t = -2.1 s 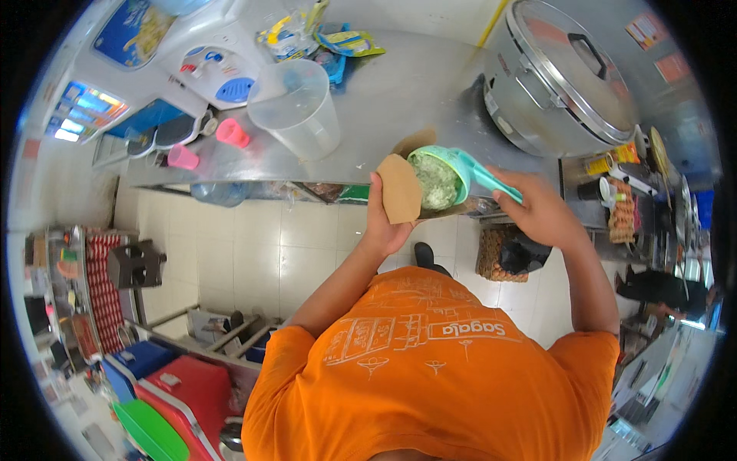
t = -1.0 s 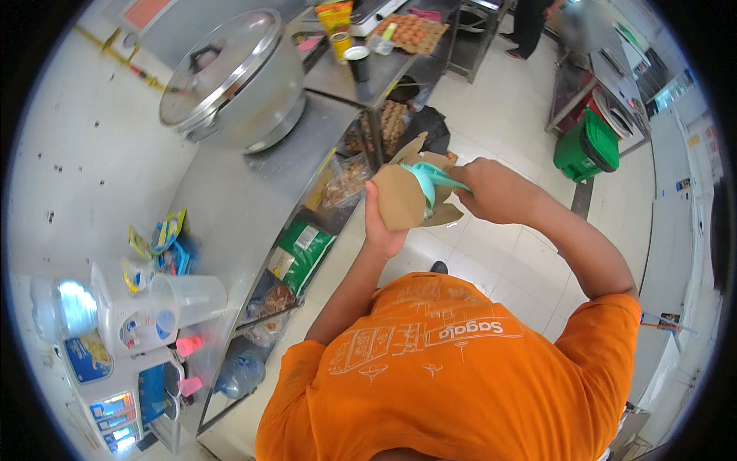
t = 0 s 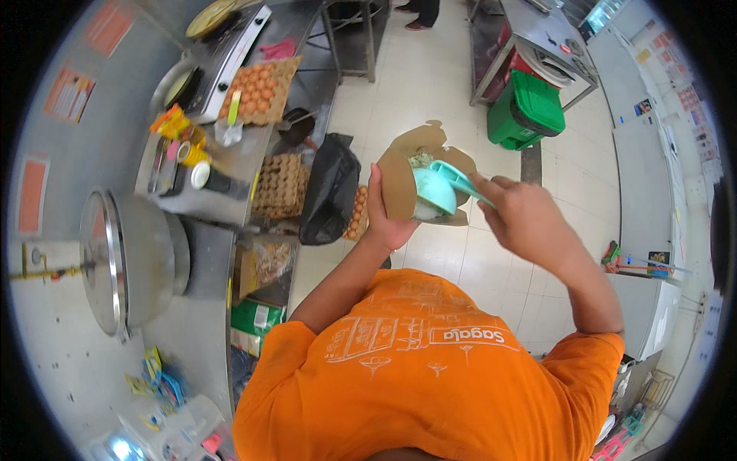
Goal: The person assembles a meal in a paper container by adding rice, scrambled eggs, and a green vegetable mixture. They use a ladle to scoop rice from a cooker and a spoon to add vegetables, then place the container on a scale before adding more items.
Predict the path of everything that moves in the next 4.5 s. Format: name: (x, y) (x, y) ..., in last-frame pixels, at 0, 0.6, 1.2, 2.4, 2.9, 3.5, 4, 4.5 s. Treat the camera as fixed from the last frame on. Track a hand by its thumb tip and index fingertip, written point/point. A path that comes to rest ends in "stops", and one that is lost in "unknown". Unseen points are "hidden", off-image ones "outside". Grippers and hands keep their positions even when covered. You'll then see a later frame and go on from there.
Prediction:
brown paper takeout box: (419, 179) (458, 66) (413, 27) (262, 63) (269, 73) (271, 79) stops
teal plastic ladle: (442, 186) (475, 42) (425, 12) (274, 54) (276, 65) (279, 70) stops
left hand: (369, 163)/(416, 148) (419, 50)/(451, 48) (381, 22)/(404, 18) (257, 70)/(254, 61) (272, 76)/(261, 73) (272, 86)/(263, 82) stops
right hand: (492, 204)/(482, 173) (525, 70)/(508, 39) (450, 9)/(437, 9) (248, 5)/(244, 3) outside outside (225, 6)/(231, 5) outside

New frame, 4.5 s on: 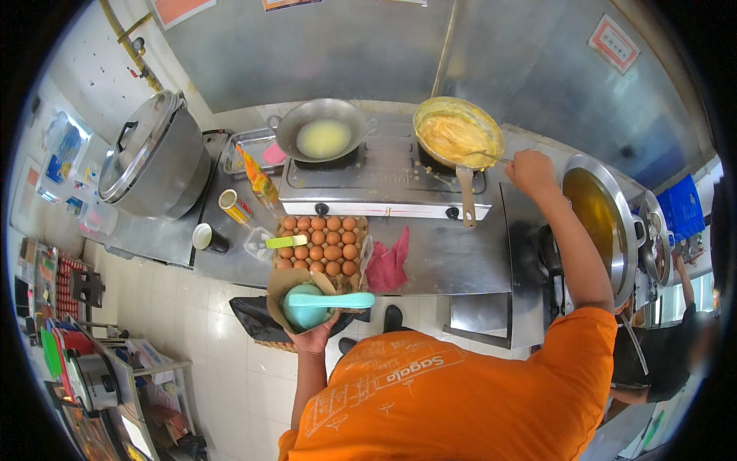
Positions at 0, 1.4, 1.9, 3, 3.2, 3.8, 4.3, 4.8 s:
brown paper takeout box: (299, 300) (301, 308) (302, 309) (221, 378) (198, 404) (125, 373) (85, 320) (72, 286)
teal plastic ladle: (319, 304) (319, 313) (320, 311) (219, 400) (193, 424) (117, 383) (78, 327) (65, 290)
metal tongs: (489, 157) (502, 142) (459, 140) hidden hidden hidden hidden hidden
left hand: (274, 309)/(299, 285) (275, 317)/(300, 293) (277, 318)/(299, 294) (206, 398)/(212, 372) (186, 418)/(190, 395) (123, 397)/(128, 385) (53, 376)/(51, 367) (40, 332)/(41, 329)
right hand: (509, 163)/(521, 167) (521, 142)/(528, 143) (480, 155)/(489, 161) (321, 308)/(307, 270) (245, 414)/(202, 371) (141, 391)/(125, 368) (95, 338)/(82, 313) (76, 299)/(71, 279)

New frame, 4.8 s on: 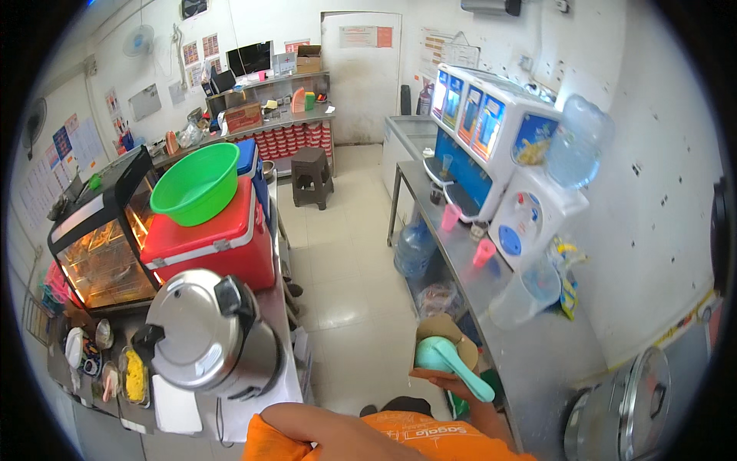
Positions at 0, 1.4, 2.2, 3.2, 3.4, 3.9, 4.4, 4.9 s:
brown paper takeout box: (444, 348) (308, 129) (244, 132) (187, 149) (176, 160) (138, 179) (114, 223) (109, 232)
teal plastic ladle: (448, 362) (313, 131) (230, 125) (211, 164) (205, 155) stops
left hand: outside (320, 125)/(324, 119) (234, 123)/(229, 124) (220, 158)/(236, 154) (197, 158)/(200, 158) (148, 186)/(137, 196) (134, 217)/(136, 223) (103, 189)/(103, 192)
right hand: (429, 380)/(451, 334) (318, 137)/(318, 134) (252, 143)/(242, 139) (194, 155)/(186, 156) (183, 165)/(176, 167) (147, 183)/(138, 187) (123, 226)/(114, 229) (119, 232)/(114, 236)

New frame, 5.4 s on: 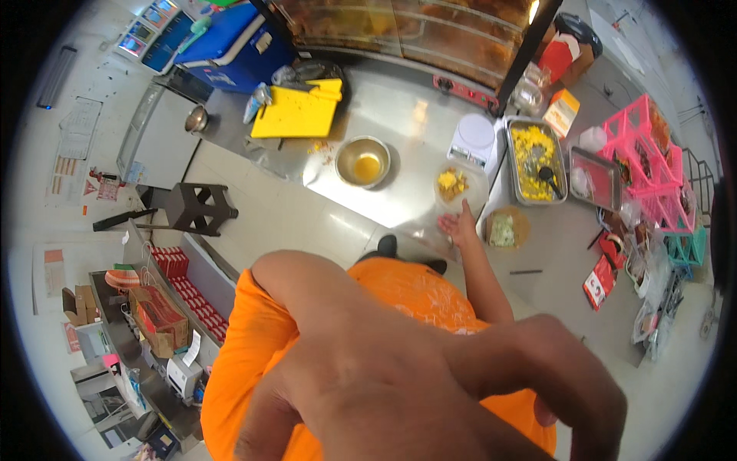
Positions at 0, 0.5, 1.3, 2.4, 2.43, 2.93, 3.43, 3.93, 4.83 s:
left hand: outside (301, 140)/(310, 135) (284, 78)/(287, 77) (302, 106)/(298, 101) (304, 108)/(300, 102) (315, 137)/(312, 130) (348, 152)/(354, 139) (421, 184)/(429, 180) (470, 207)/(478, 202)
right hand: (462, 200)/(452, 213) (443, 253)/(438, 257) (379, 184)/(377, 186) (305, 107)/(309, 94) (304, 108)/(308, 93) (339, 112)/(358, 96) (421, 155)/(419, 127) (478, 174)/(464, 145) (517, 180)/(495, 149)

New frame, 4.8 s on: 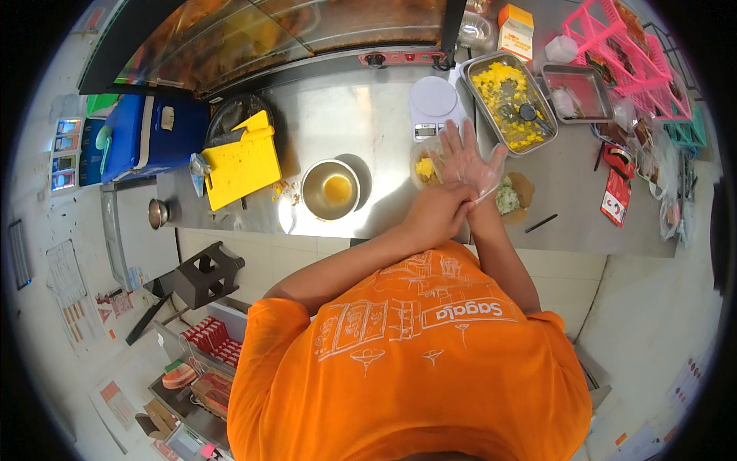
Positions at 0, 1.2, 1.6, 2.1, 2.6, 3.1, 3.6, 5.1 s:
portion of scrambled egg: (425, 168) (425, 168) (426, 165) (515, 191) (506, 184) stops
left hand: (466, 208)/(472, 198) (332, 278)/(335, 277) (332, 273)/(333, 271) (330, 267)/(330, 266) (325, 261)/(328, 260) (335, 278)/(338, 278) (329, 261)/(332, 261) (336, 274)/(333, 266)
right hand: (504, 145)/(467, 118) (433, 166)/(432, 156) (428, 165)/(428, 158) (512, 190)/(518, 181) (440, 162)/(437, 154) (449, 161)/(448, 155) (433, 160)/(436, 159) (509, 181)/(511, 174)

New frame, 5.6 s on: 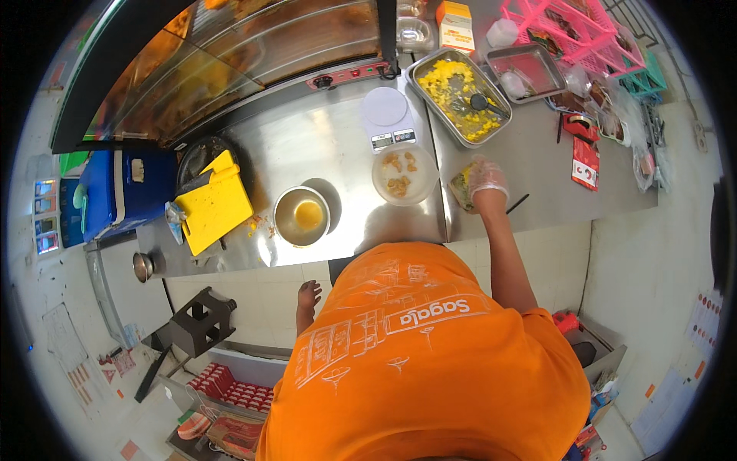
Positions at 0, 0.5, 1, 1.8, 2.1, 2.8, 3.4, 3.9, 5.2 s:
clear plastic bowl: (404, 174) (404, 174) (404, 174) (404, 174) (404, 174) (404, 174) (401, 174) (397, 141) (356, 112)
brown fried meat pieces: (398, 180) (393, 178) (392, 172) (408, 176) (401, 175) (461, 181) stops
left hand: (316, 284)/(316, 280) (323, 301)/(327, 299) (321, 296)/(321, 293) (323, 293)/(322, 289) (320, 288)/(320, 286) (315, 285)/(314, 280) (311, 299)/(314, 298) (317, 317)/(319, 317) (254, 186)/(255, 185)
right hand: (467, 170)/(469, 159) (393, 193)/(386, 161) (387, 179)/(386, 170) (405, 180)/(402, 172) (398, 180)/(394, 172) (469, 184)/(469, 172) (417, 195)/(420, 195) (418, 159)/(411, 170) (245, 190)/(255, 165)

